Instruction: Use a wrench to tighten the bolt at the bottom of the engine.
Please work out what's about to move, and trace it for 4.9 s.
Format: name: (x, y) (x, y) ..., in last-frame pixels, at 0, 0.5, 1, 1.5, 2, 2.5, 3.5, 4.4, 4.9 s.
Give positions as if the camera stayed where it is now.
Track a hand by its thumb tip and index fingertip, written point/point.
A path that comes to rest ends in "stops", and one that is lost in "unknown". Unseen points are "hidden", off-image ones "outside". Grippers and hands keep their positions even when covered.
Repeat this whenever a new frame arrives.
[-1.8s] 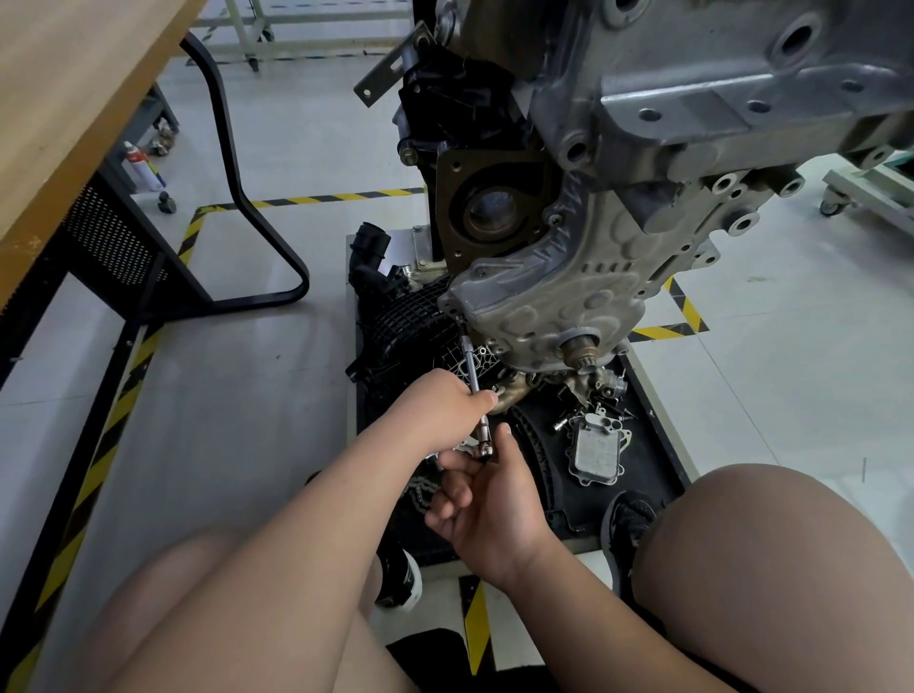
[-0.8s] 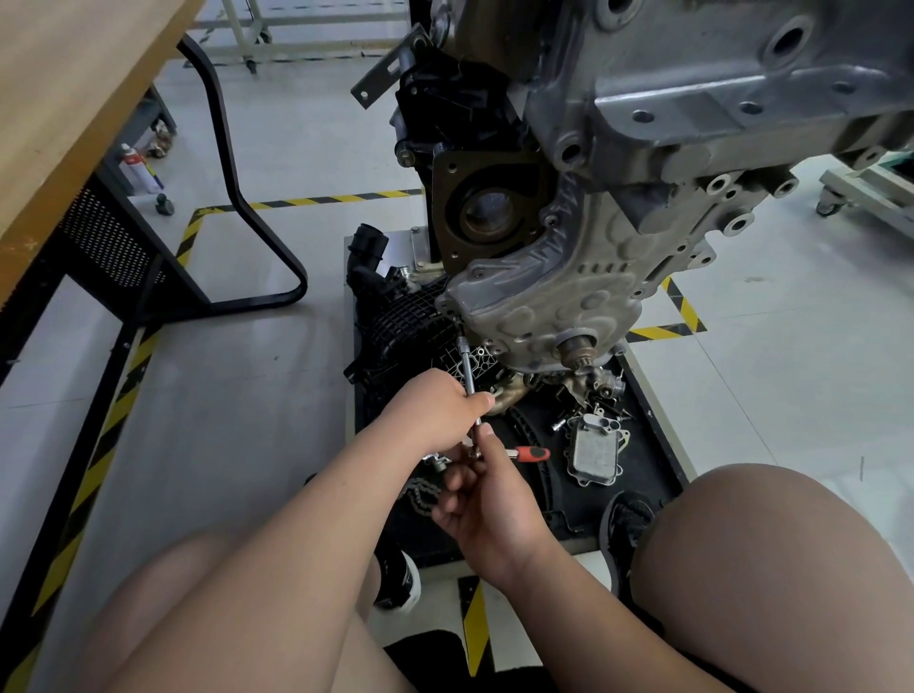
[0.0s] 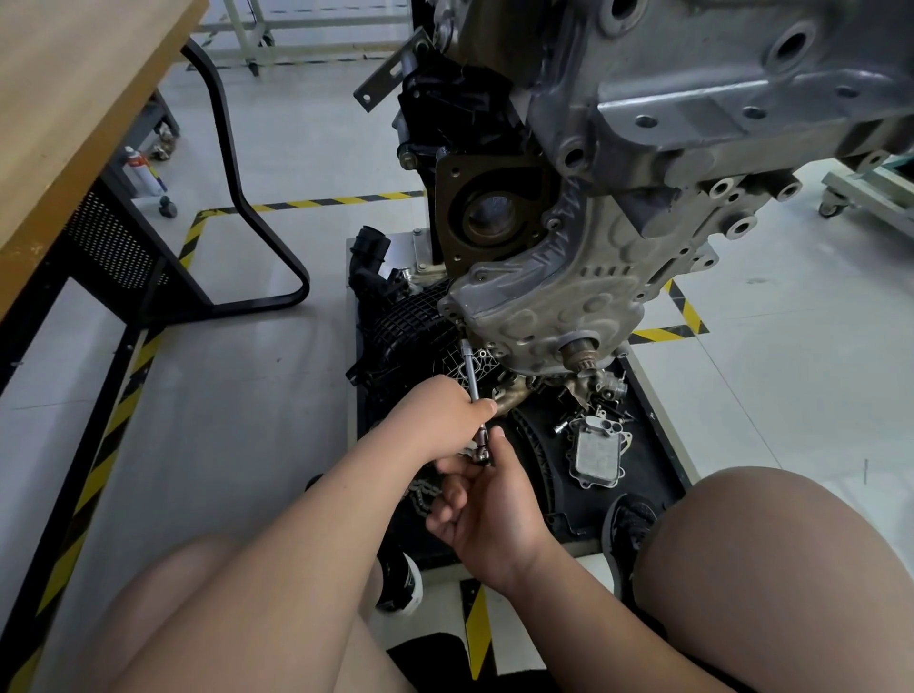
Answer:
ratchet wrench with red handle and extension bar: (483, 442) (510, 454) (508, 456) (485, 439) (483, 441) (511, 452) (487, 439) (510, 454) (487, 440)
right hand: (489, 422)/(438, 468) (470, 427)/(441, 454) (475, 427)/(441, 457) (500, 425)/(434, 464) (489, 428)/(441, 460) (471, 432)/(448, 455) (500, 424)/(451, 473) (477, 427)/(447, 462) (500, 425)/(448, 468)

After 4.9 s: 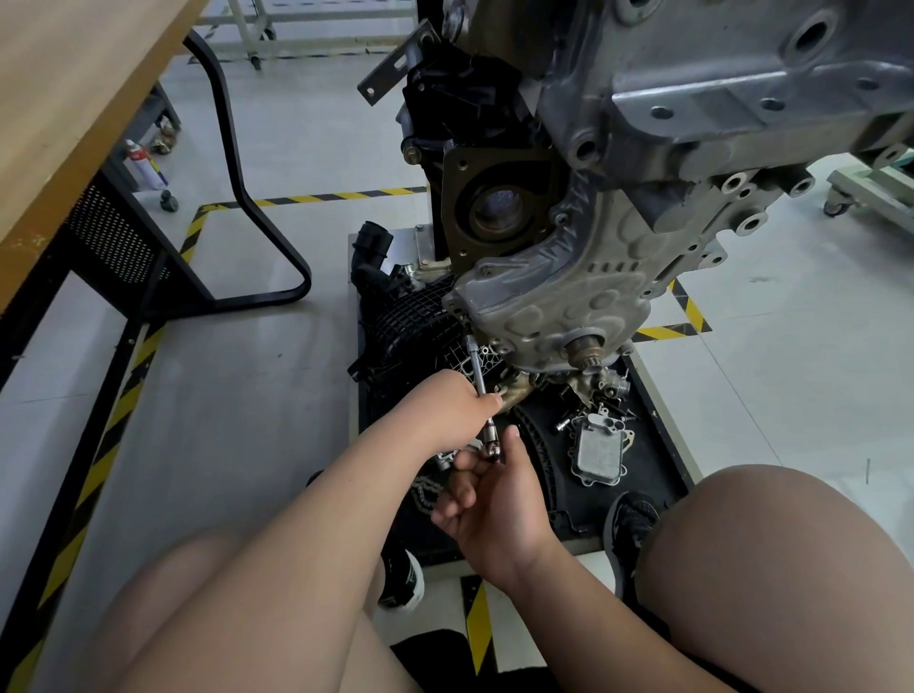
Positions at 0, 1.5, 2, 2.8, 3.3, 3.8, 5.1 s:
ratchet wrench with red handle and extension bar: (491, 437) (493, 437) (493, 436) (501, 435) (503, 436) (530, 439) (526, 440)
right hand: (505, 422)/(452, 465) (506, 420)/(452, 457) (506, 420)/(445, 464) (502, 416)/(485, 455) (510, 422)/(476, 465) stops

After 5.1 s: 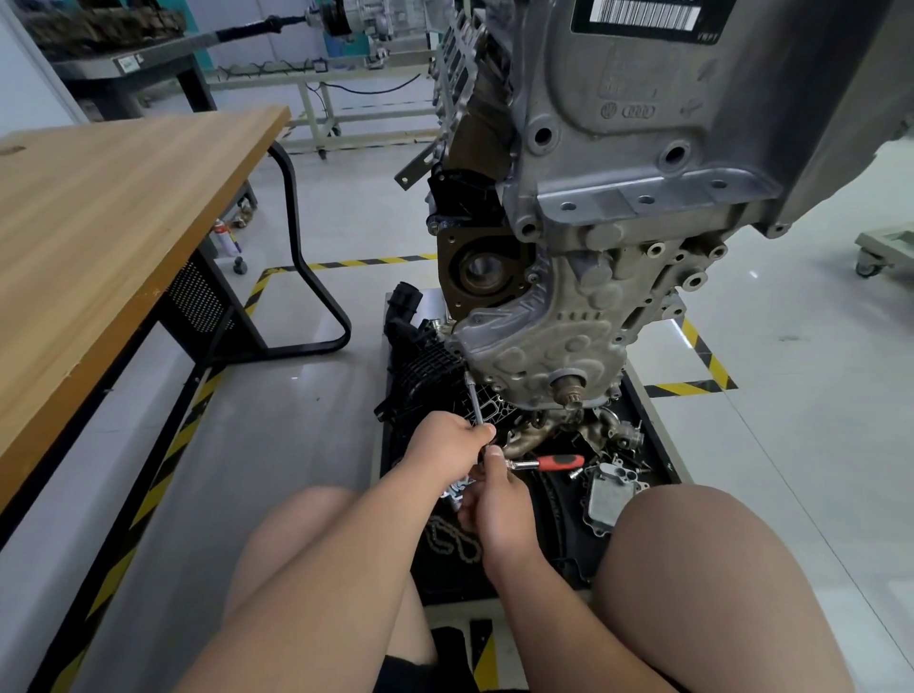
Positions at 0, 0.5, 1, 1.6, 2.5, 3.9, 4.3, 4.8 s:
ratchet wrench with red handle and extension bar: (511, 464) (487, 454) (488, 455) (512, 462) (484, 456) (488, 456) (486, 458) (513, 464)
left hand: (489, 424)/(472, 450) (483, 420)/(492, 445) (487, 419)/(479, 448) (487, 420)/(488, 446) (482, 414)/(488, 441) (486, 420)/(494, 444) (488, 421)/(488, 449) (490, 422)/(486, 449)

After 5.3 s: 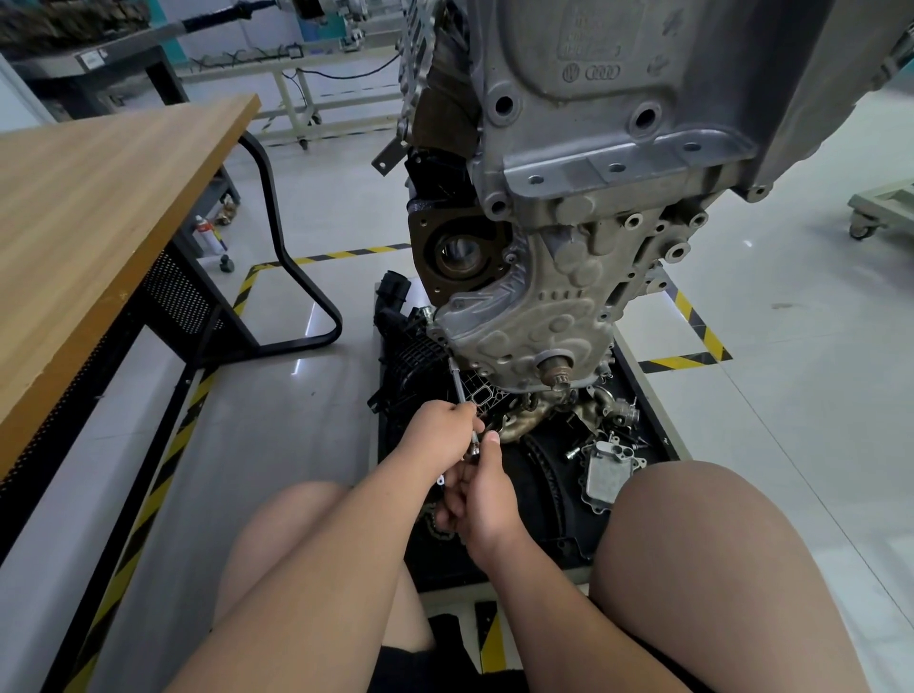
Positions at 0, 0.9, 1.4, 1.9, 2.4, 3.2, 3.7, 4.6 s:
ratchet wrench with red handle and extension bar: (473, 443) (503, 450) (476, 441) (475, 441) (504, 447) (475, 441) (500, 450) (472, 441)
right hand: (486, 430)/(450, 485) (475, 431)/(447, 466) (492, 428)/(454, 479) (485, 428)/(450, 472) (477, 433)/(456, 457) (489, 428)/(453, 481) (470, 430)/(442, 466) (485, 427)/(449, 478)

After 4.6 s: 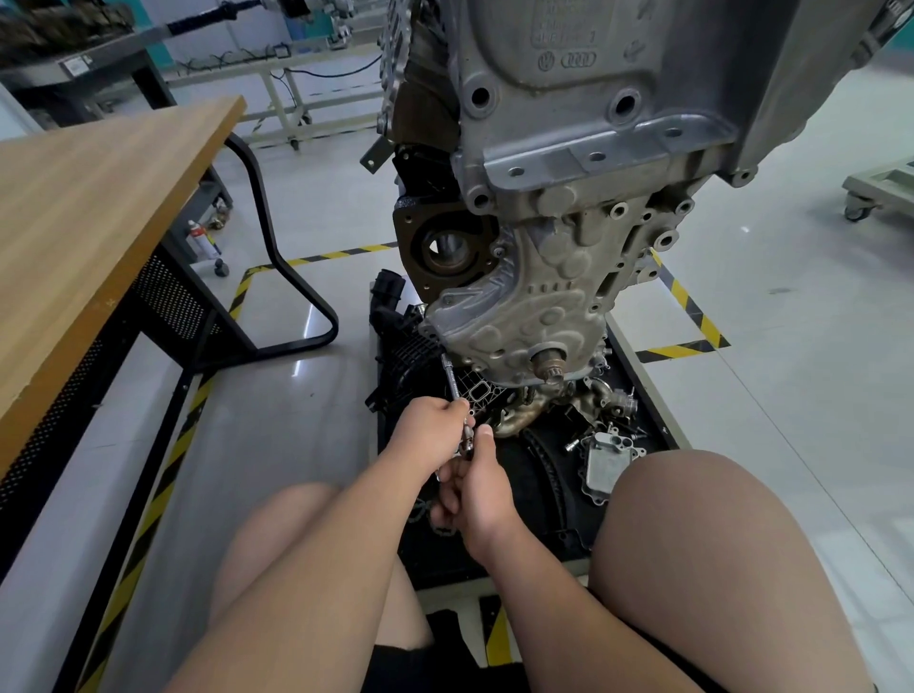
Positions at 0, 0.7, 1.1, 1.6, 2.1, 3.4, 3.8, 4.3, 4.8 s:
ratchet wrench with red handle and extension bar: (467, 437) (495, 448) (475, 435) (472, 437) (497, 447) (492, 454) (498, 441) (471, 436) (470, 438)
left hand: (461, 396)/(472, 424) (465, 398)/(463, 431) (472, 395)/(459, 433) (466, 396)/(473, 424) (467, 401)/(458, 435) (465, 400)/(453, 439) (469, 399)/(465, 431) (464, 395)/(477, 427) (460, 398)/(475, 425)

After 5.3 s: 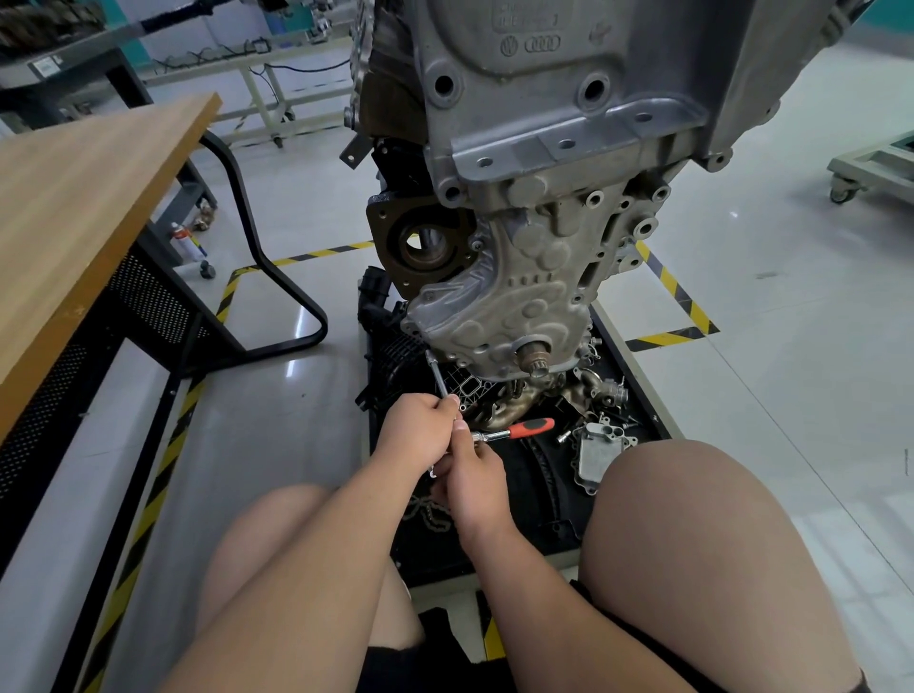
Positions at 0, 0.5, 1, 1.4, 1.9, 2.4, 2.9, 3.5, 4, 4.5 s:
ratchet wrench with red handle and extension bar: (484, 436) (455, 436) (456, 440) (453, 443) (458, 441) (452, 446) (452, 440) (482, 437) (436, 403) (438, 435)
left hand: (449, 394)/(455, 423) (448, 391)/(457, 421) (444, 390)/(451, 420) (443, 390)/(447, 421) (446, 391)/(446, 426) (439, 398)/(449, 422) (439, 395)/(443, 422) (444, 394)/(442, 429) (436, 405)/(436, 437) (436, 402)/(437, 437)
right hand: (453, 421)/(439, 458) (463, 419)/(434, 471) (464, 428)/(429, 464) (450, 430)/(429, 450) (457, 430)/(433, 441) (445, 440)/(433, 456) (450, 429)/(428, 455) (455, 419)/(437, 472) (439, 428)/(429, 459) (439, 421)/(409, 446)

